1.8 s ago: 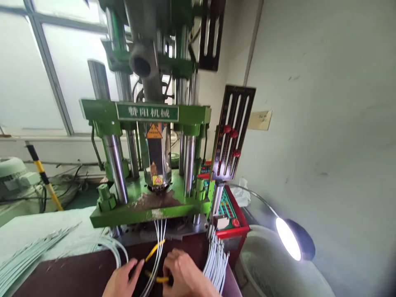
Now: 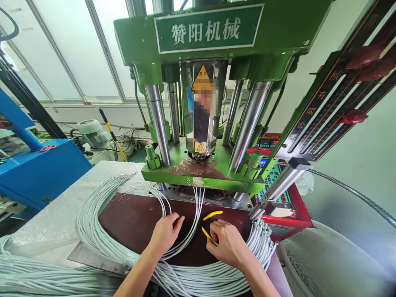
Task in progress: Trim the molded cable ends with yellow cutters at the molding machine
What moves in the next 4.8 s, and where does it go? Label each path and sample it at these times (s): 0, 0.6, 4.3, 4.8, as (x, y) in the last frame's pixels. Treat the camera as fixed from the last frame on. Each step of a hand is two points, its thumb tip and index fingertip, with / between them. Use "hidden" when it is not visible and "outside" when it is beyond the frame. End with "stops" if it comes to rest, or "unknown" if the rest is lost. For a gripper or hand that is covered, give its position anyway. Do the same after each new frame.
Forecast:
yellow-handled cutters: (209, 224) (214, 219) (215, 213) (219, 213)
left hand: (181, 217)/(178, 232) (181, 217)/(177, 231) (183, 217)/(178, 222) unknown
right hand: (213, 239)/(216, 243) (210, 229)/(216, 238) (207, 225)/(211, 225) (209, 226)/(212, 228)

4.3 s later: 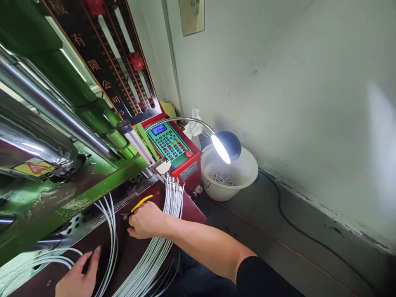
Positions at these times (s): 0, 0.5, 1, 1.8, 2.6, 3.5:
right hand: (128, 232)/(136, 224) (129, 231)/(137, 227) (129, 230)/(136, 227) (133, 230)/(141, 228) (139, 227)/(143, 230) (139, 227)/(143, 231)

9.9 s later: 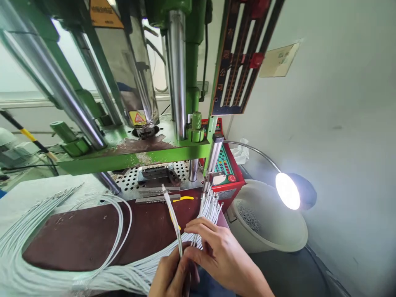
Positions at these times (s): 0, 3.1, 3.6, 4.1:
small bunch of white cables with molded ends: (178, 235) (108, 202) stops
left hand: (194, 252)/(202, 261) (100, 204)/(97, 215) stops

